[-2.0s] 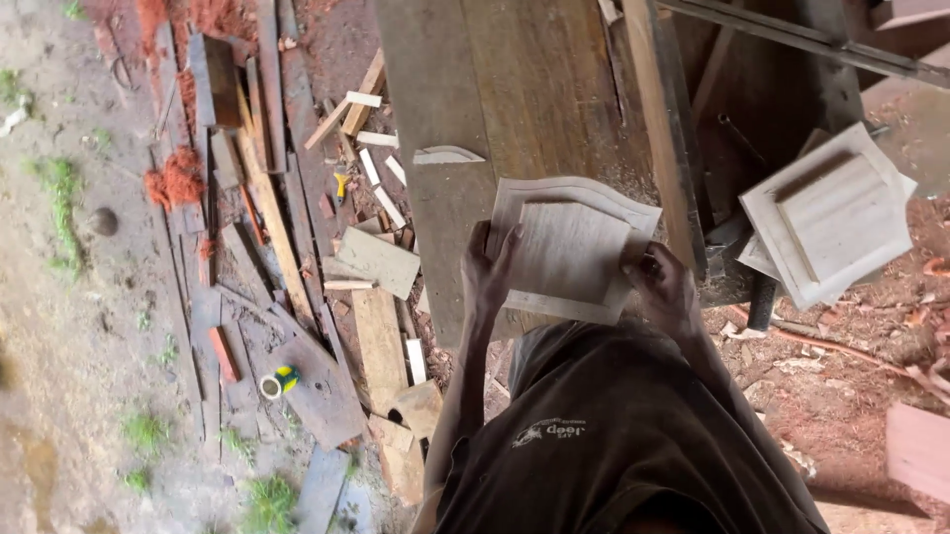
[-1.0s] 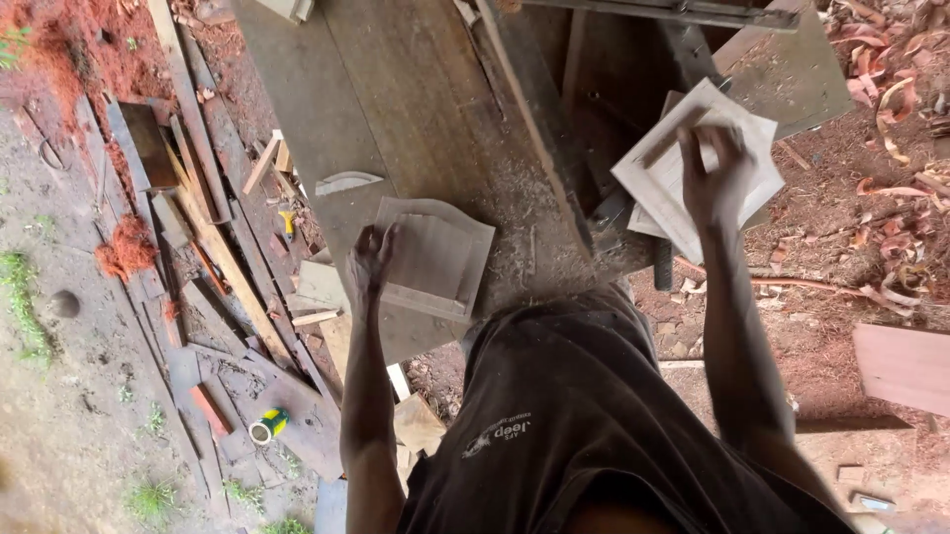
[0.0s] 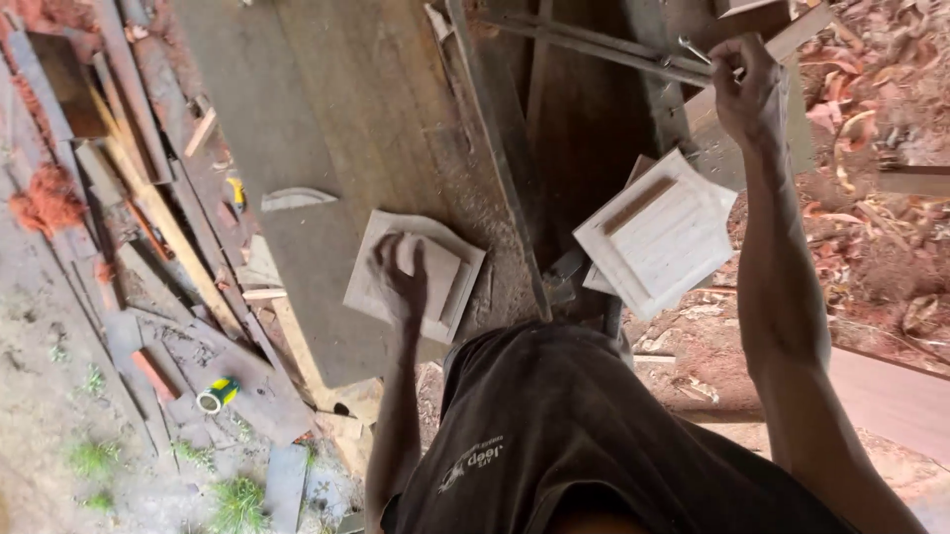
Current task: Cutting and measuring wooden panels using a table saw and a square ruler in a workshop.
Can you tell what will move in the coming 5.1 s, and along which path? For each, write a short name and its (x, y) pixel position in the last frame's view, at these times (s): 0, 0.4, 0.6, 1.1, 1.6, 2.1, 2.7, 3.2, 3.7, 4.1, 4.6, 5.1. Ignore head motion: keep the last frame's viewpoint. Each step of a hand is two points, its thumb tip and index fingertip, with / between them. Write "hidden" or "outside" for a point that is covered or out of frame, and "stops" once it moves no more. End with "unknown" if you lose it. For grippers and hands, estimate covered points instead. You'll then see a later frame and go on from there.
small metal wrench: (698, 53) (682, 56) (678, 58) outside (575, 83) (494, 178) (494, 182) (491, 181) (532, 135) (494, 186) (496, 183) (673, 60)
long wooden saw fence: (497, 148) (499, 115) (496, 110) (486, 114) (486, 66) (486, 73) (486, 72) (487, 74) (488, 83) (497, 83) (492, 79) (498, 122)
left hand: (418, 241)/(404, 231) (533, 185)/(503, 171) (529, 180)/(498, 162) (526, 191)/(496, 171) (522, 217)/(490, 185) (542, 211)/(507, 188) (545, 212)/(501, 188) (542, 214)/(510, 186) (539, 224)/(502, 189) (548, 214)/(528, 194) (543, 213)/(521, 187) (524, 226)/(492, 193)
right hand: (720, 61)/(713, 57) (694, 80)/(692, 73) (683, 83)/(685, 76) (663, 1)/(684, 1) (655, 59)/(663, 26) (495, 185)/(512, 182) (500, 188)/(518, 191) (499, 187)/(517, 187) (516, 175)/(536, 163) (503, 197)/(526, 195) (500, 195)/(520, 183) (695, 51)/(692, 53)

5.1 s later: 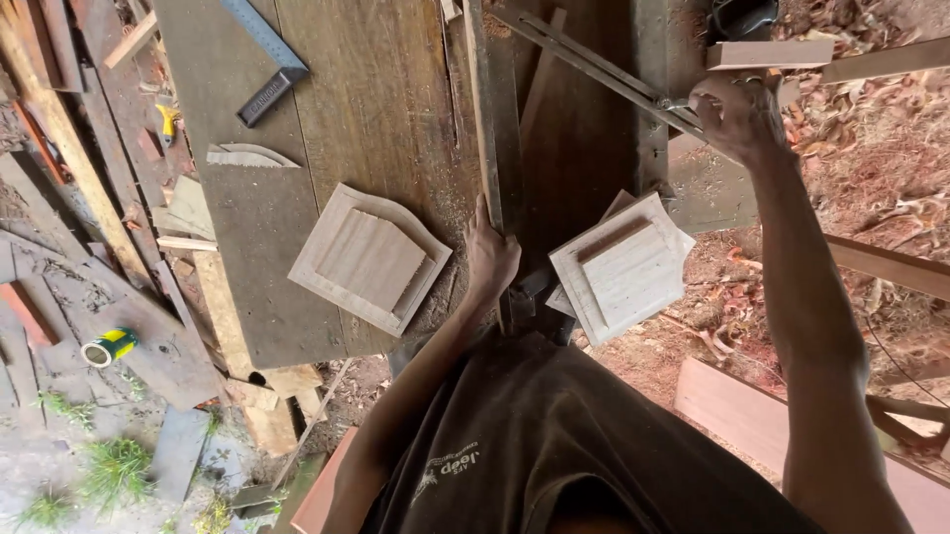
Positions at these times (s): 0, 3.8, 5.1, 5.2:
arched wooden raised panel: (371, 260) (371, 260) (375, 235) (371, 169)
small metal wrench: (680, 104) hidden (545, 186) (545, 186)
blue try square with black handle: (270, 52) hidden (258, 115) (258, 115)
long wooden saw fence: (493, 119) (511, 159) stops
right hand: (697, 99)/(693, 99) (567, 206)/(558, 175) (441, 217)/(432, 248) (451, 191)/(434, 225)

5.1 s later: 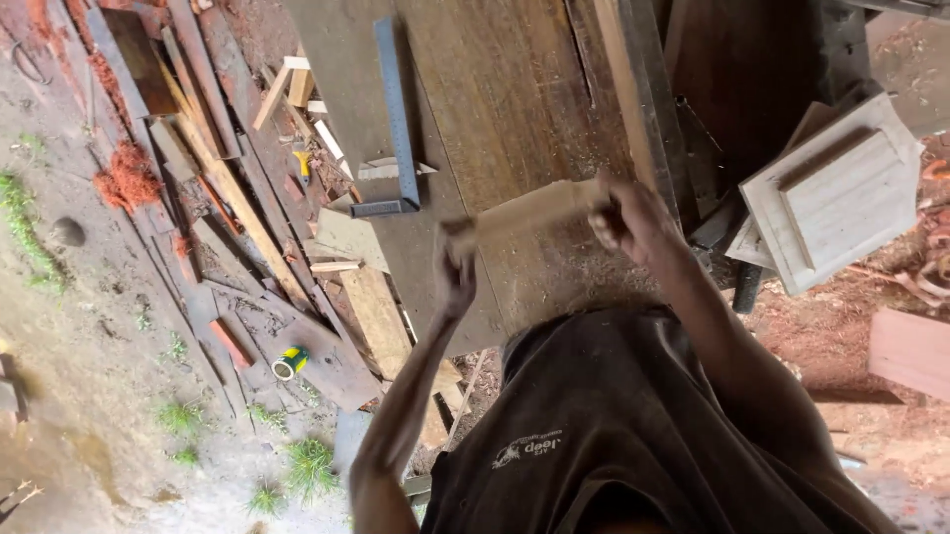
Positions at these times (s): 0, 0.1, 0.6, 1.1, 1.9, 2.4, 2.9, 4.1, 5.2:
arched wooden raised panel: (527, 212) (513, 149) (548, 129) (545, 109) (528, 69) (521, 49) outside (551, 115) (510, 65)
left hand: (465, 257)/(471, 221) (463, 180)/(462, 173) (517, 132)/(476, 112) (518, 115)/(473, 97) (501, 59)/(453, 42) (487, 15)/outside outside (543, 162)/(502, 151) (517, 61)/(479, 56)
right hand: (599, 176)/(593, 211) (610, 145)/(594, 185) (545, 131)/(552, 88) (530, 100)/(540, 57) (514, 48)/(524, 8) (514, 25)/(516, 0) unknown

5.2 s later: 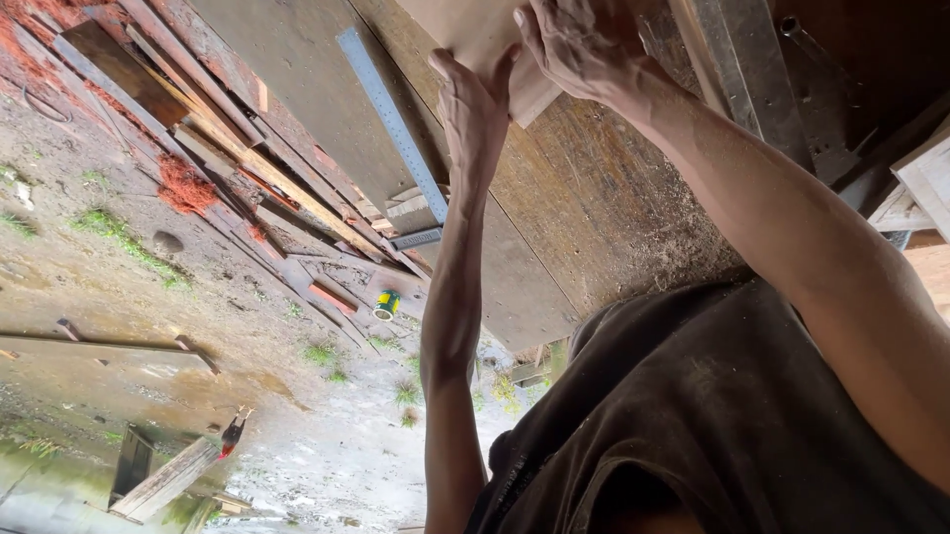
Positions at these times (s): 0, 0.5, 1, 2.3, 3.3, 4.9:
arched wooden raised panel: (512, 30) (493, 12) outside outside outside outside
arched wooden raised panel: (928, 178) (928, 178) (928, 178) (928, 178) (632, 252) (565, 32)
left hand: (521, 53)/(468, 53) (484, 2)/(433, 13) outside (949, 289)/(939, 252) (621, 390)/(654, 376) (516, 70)/(462, 53)

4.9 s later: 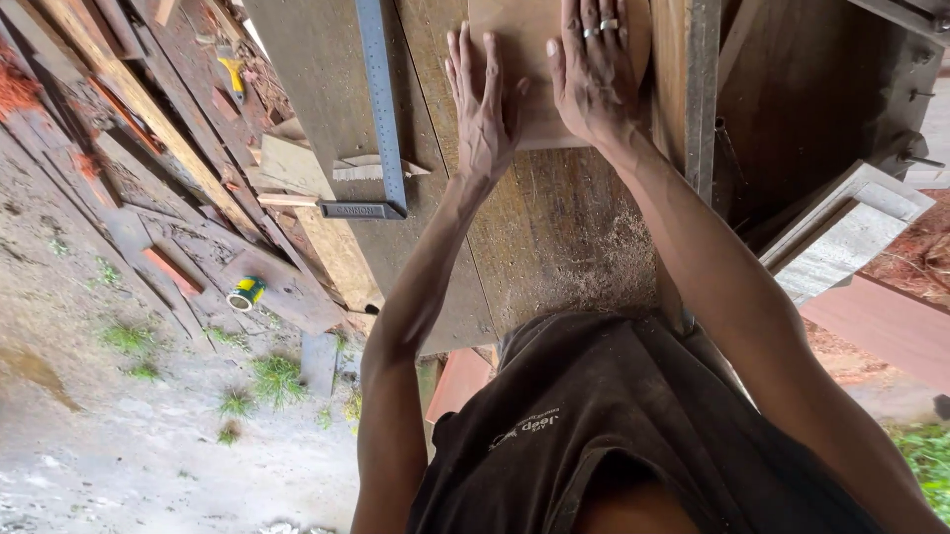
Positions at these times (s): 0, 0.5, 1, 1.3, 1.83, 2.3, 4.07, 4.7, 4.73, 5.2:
arched wooden raised panel: (557, 62) (549, 12) outside outside (595, 195) (593, 112) outside outside outside outside
arched wooden raised panel: (843, 234) (843, 234) (843, 234) (843, 234) (843, 234) (843, 234) (843, 234) (812, 253) (807, 245) (888, 287)
left hand: (519, 73)/(487, 35) outside outside (373, 33)/(389, 75) (557, 203)/(491, 182) (556, 143)/(476, 116) outside (943, 311)/(907, 242) (932, 306)/(907, 240) outside

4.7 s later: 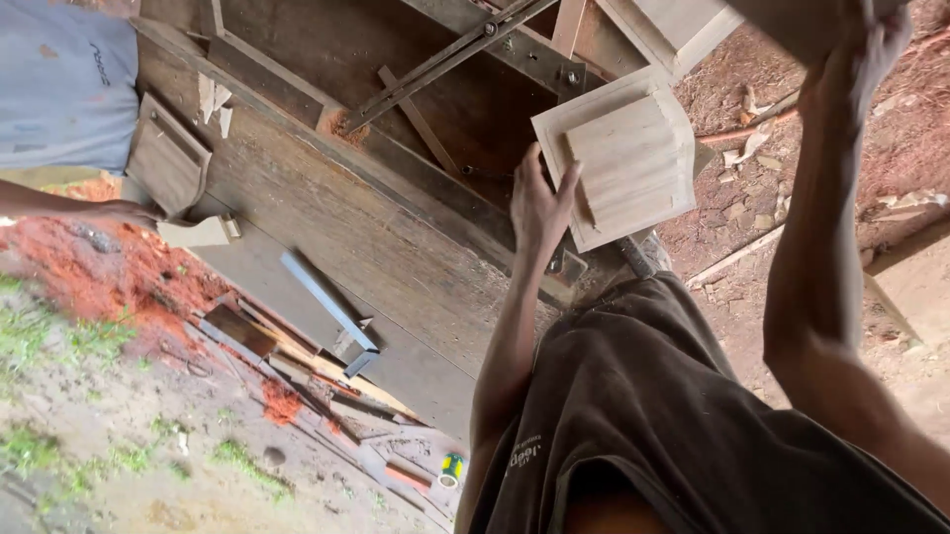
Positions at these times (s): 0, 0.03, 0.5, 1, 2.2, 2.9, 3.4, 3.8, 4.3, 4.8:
arched wooden raised panel: (816, 22) (810, 14) (712, 5) outside stops
arched wooden raised panel: (616, 159) (613, 156) (528, 177) (410, 261) (409, 182) (412, 181) (410, 174) (354, 164) (280, 150) (419, 221)
left hand: (566, 160)/(526, 141) (578, 156)/(533, 138) (463, 286)/(458, 275) (395, 340)/(400, 341) (357, 240)/(324, 244) (350, 239)/(316, 245) (343, 227)/(323, 226) unknown
right hand: outside outside (732, 16)/(729, 42) (579, 275)/(582, 242) (354, 238)/(339, 206) (345, 238)/(331, 204) (340, 224)/(325, 190) unknown

